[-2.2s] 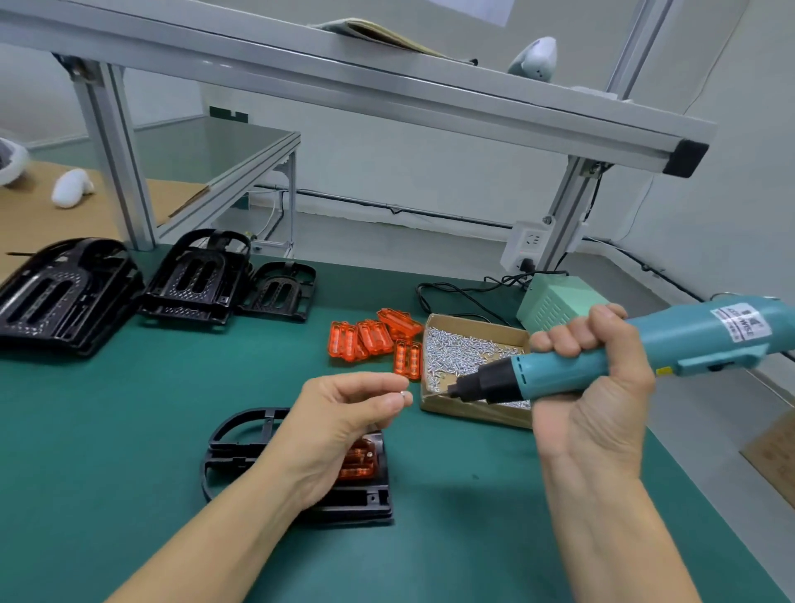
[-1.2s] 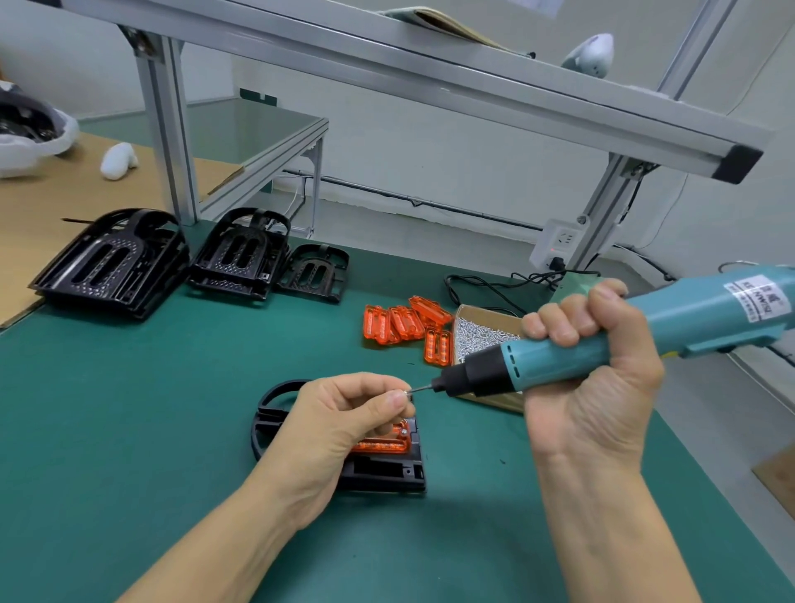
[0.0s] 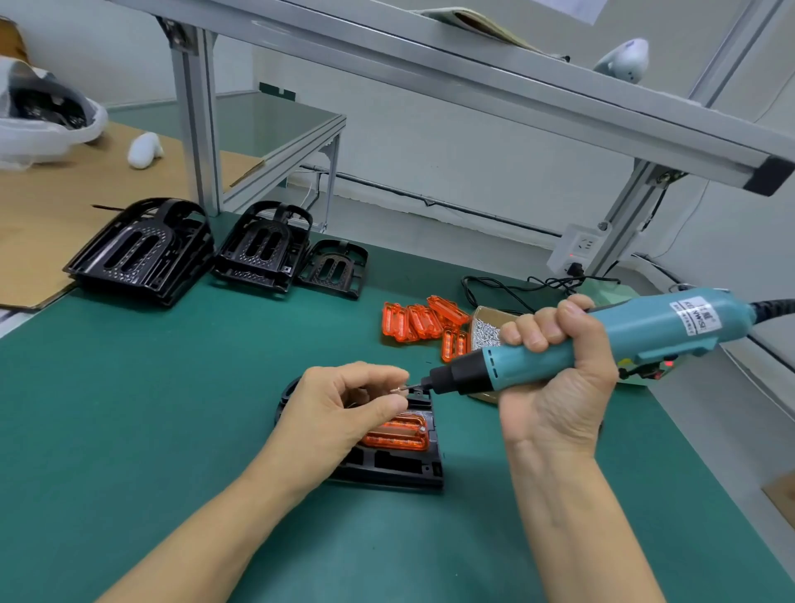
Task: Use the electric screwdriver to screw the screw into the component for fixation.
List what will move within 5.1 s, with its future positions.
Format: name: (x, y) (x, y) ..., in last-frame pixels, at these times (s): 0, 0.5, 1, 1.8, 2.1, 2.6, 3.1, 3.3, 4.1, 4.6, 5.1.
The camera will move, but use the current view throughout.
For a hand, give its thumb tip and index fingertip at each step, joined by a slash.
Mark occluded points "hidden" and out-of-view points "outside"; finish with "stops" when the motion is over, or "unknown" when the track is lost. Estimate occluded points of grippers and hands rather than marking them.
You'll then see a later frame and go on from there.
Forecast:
teal electric screwdriver: (602, 341) (517, 317) (472, 306) (436, 290) (435, 291) (438, 297) (507, 300) (544, 305) (553, 451) (549, 456) (555, 460)
small silver screw: (400, 390) (378, 418) (362, 418) hidden hidden hidden hidden hidden hidden hidden hidden
left hand: (408, 402)/(413, 374) (376, 487)/(369, 370) (377, 474)/(374, 364) (371, 478)/(364, 359) (371, 478)/(363, 362) (370, 479)/(359, 361) (370, 479)/(358, 363) (369, 480)/(358, 363) (369, 481)/(359, 365) (371, 480)/(362, 362) (361, 492)/(379, 348)
right hand: (551, 308)/(575, 306) (463, 307)/(481, 297) (420, 304)/(438, 296) (383, 308)/(398, 284) (385, 303)/(404, 290) (388, 327)/(398, 301) (454, 288)/(469, 279) (497, 277)/(515, 293) (507, 455)/(543, 438) (501, 457)/(531, 429) (432, 419)/(445, 343)

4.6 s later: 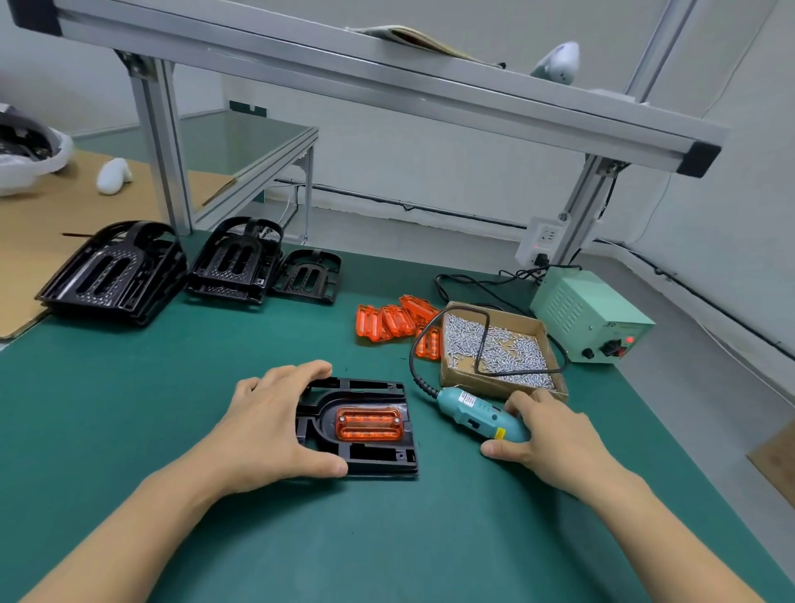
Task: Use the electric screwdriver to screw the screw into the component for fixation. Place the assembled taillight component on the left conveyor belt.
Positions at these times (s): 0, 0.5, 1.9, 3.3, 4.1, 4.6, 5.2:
black bracket with fitted orange reflector: (338, 425) (336, 426) outside outside outside outside hidden
left hand: (346, 470)/(335, 362) (338, 483)/(348, 346) outside unknown
right hand: (474, 440)/(502, 412) (400, 407)/(411, 337) (21, 353)/(30, 283) outside outside (111, 320)/(136, 284) (246, 282)/(263, 263)

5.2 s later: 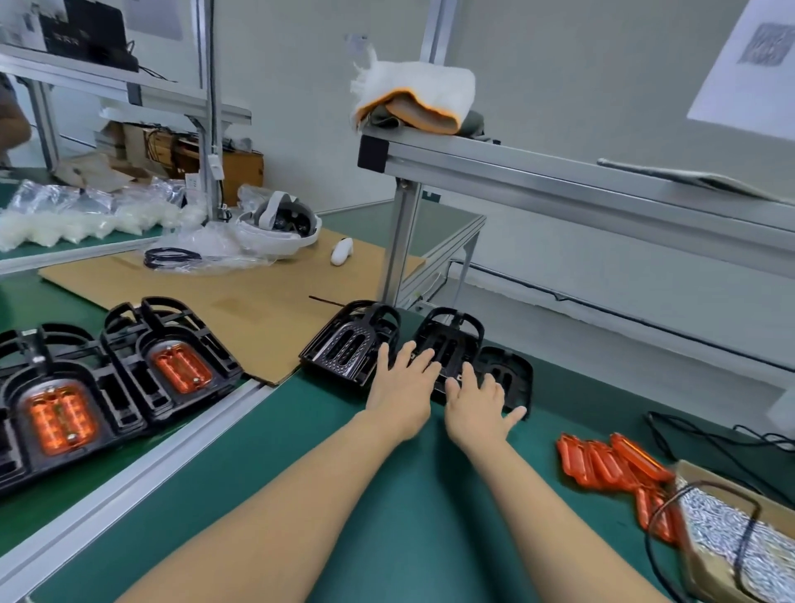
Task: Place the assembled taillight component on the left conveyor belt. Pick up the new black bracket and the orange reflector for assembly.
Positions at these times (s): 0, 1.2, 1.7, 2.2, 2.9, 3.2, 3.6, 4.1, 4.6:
black plastic bracket: (447, 344) (466, 373) (457, 373) (499, 368) (553, 508) (552, 567) outside outside outside
black perforated plastic bracket: hidden (465, 389) (454, 390) (433, 389) (436, 395) stops
left hand: (417, 388)/(436, 350) (450, 384)/(424, 354) (432, 411)/(420, 371) (394, 398)/(392, 371) (501, 446)/(494, 435) (502, 500)/(496, 497) (554, 541)/(556, 493) (576, 501)/(572, 486) (559, 524)/(566, 524)
right hand: (455, 380)/(469, 362) (505, 406)/(504, 392) (477, 415)/(476, 409) (535, 408)/(528, 411) (653, 519)/(659, 481) (647, 566)/(628, 536) (637, 580)/(609, 547) (622, 508)/(607, 484) (567, 463)/(572, 451)

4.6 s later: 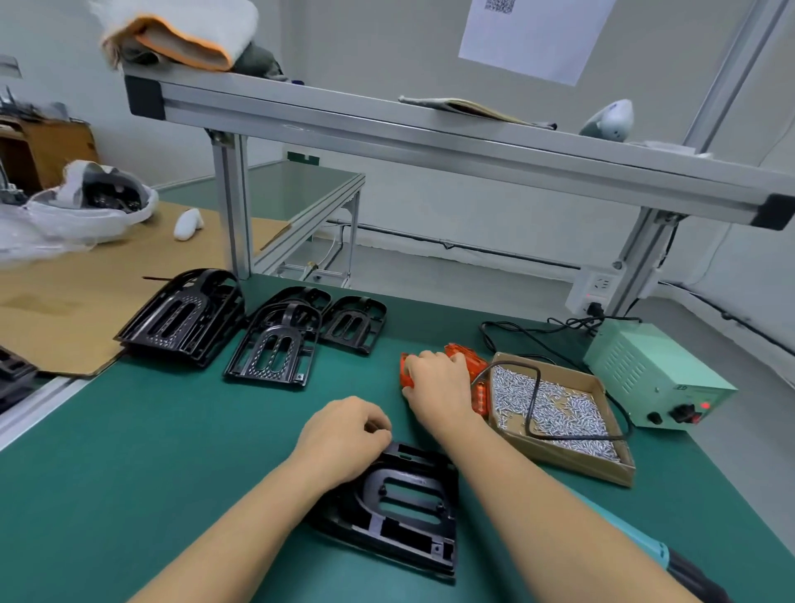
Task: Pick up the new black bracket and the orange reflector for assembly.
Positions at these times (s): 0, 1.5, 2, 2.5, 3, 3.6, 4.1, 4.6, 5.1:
teal electric screwdriver: (625, 532) (625, 532) (625, 532) (625, 532) (625, 532) (625, 532) (625, 532) (625, 532) (591, 521)
orange reflector: (411, 372) (417, 476) (408, 495) (415, 496) (412, 494) (406, 481) stops
left hand: (386, 425)/(395, 424) (360, 440)/(393, 434) (389, 479)/(405, 476) (401, 480)/(413, 463) (406, 481)/(412, 454) (409, 481)/(415, 452) (410, 484)/(411, 456) (397, 468)/(409, 468) (430, 499)/(434, 486)
right hand: (403, 376)/(408, 366) (434, 505)/(429, 487) (423, 517)/(415, 495) (424, 514)/(424, 468) (425, 514)/(436, 488) (419, 492)/(431, 474) (415, 499)/(421, 466) (434, 486)/(433, 442) (588, 546)/(562, 477)

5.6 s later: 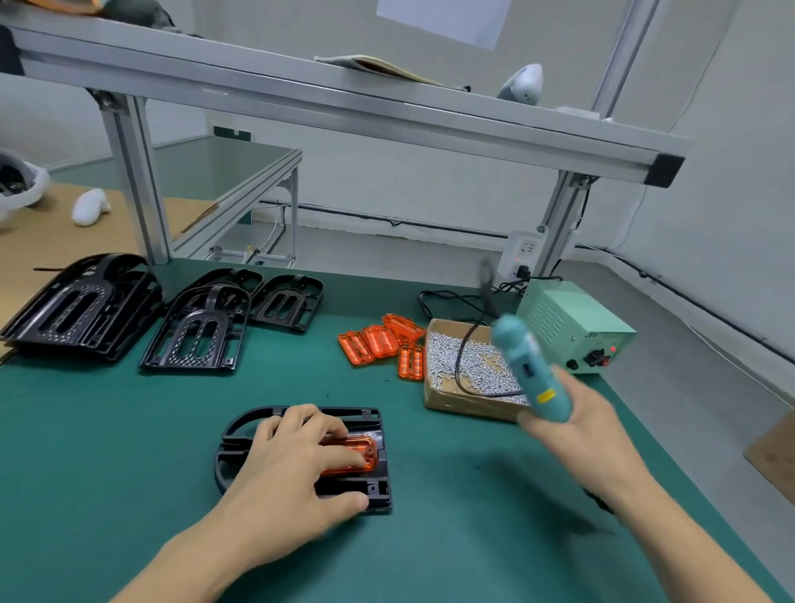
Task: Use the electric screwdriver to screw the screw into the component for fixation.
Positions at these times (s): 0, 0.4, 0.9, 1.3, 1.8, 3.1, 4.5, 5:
teal electric screwdriver: (550, 398) (723, 362) (646, 363) (629, 363) (625, 359) (576, 336) (550, 340) (492, 333)
black plastic bracket: (307, 458) (318, 456) (322, 455) stops
orange reflector: (348, 455) hidden hidden hidden (370, 457) (370, 457) (370, 457) (374, 450)
small silver screw: hidden hidden hidden hidden hidden (391, 401) (380, 401) (381, 439)
left hand: (373, 494)/(377, 451) (427, 481)/(424, 459) (468, 376)/(469, 377) (452, 373)/(455, 379) (470, 366)/(470, 373) (389, 414)/(384, 393) (368, 410)/(366, 364) (381, 500)/(396, 447)
right hand: (521, 420)/(526, 396) (651, 346)/(673, 323) (577, 349)/(600, 338) (565, 353)/(583, 340) (567, 347)/(584, 336) (554, 294)/(574, 293) (519, 306)/(537, 300) (453, 322)/(468, 309)

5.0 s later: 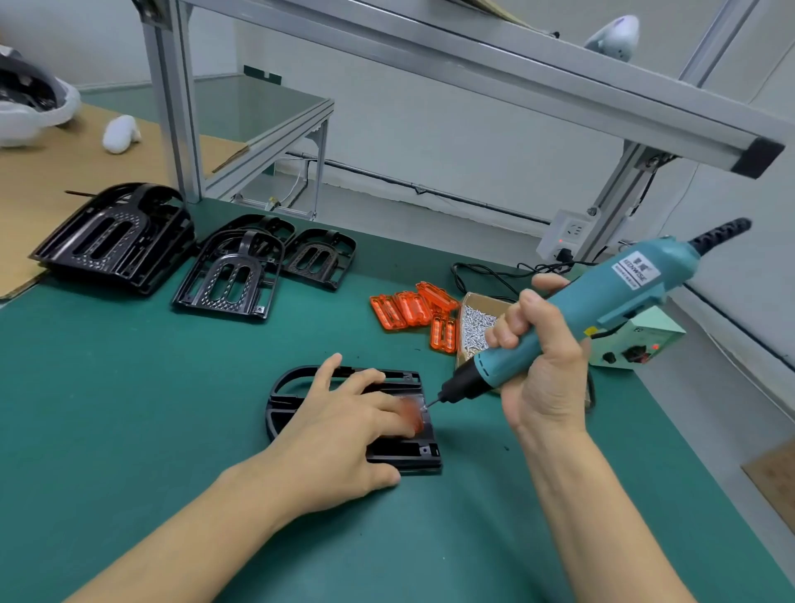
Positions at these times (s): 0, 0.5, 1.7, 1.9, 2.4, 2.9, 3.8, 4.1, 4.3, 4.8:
teal electric screwdriver: (575, 313) (543, 301) (500, 288) (517, 291) (635, 231) (719, 341) (706, 354) (733, 357) (721, 350) (677, 325)
small silver screw: hidden hidden hidden hidden hidden hidden hidden hidden (455, 335) (418, 363)
left hand: (411, 468)/(428, 417) (409, 462)/(427, 414) (408, 463)/(426, 418) (407, 464)/(425, 418) (405, 471)/(425, 423) (491, 340)/(495, 346) (497, 338)/(496, 348) (493, 321)/(510, 314) (451, 339)/(458, 331) (417, 375)/(423, 362)
right hand: (515, 297)/(534, 285) (482, 291)/(497, 276) (435, 315)/(442, 292) (449, 304)/(464, 282) (550, 232)/(574, 224) (647, 307)/(675, 316) (640, 319)/(661, 329) (659, 316)/(691, 328) (660, 307)/(693, 315) (637, 280)/(664, 284)

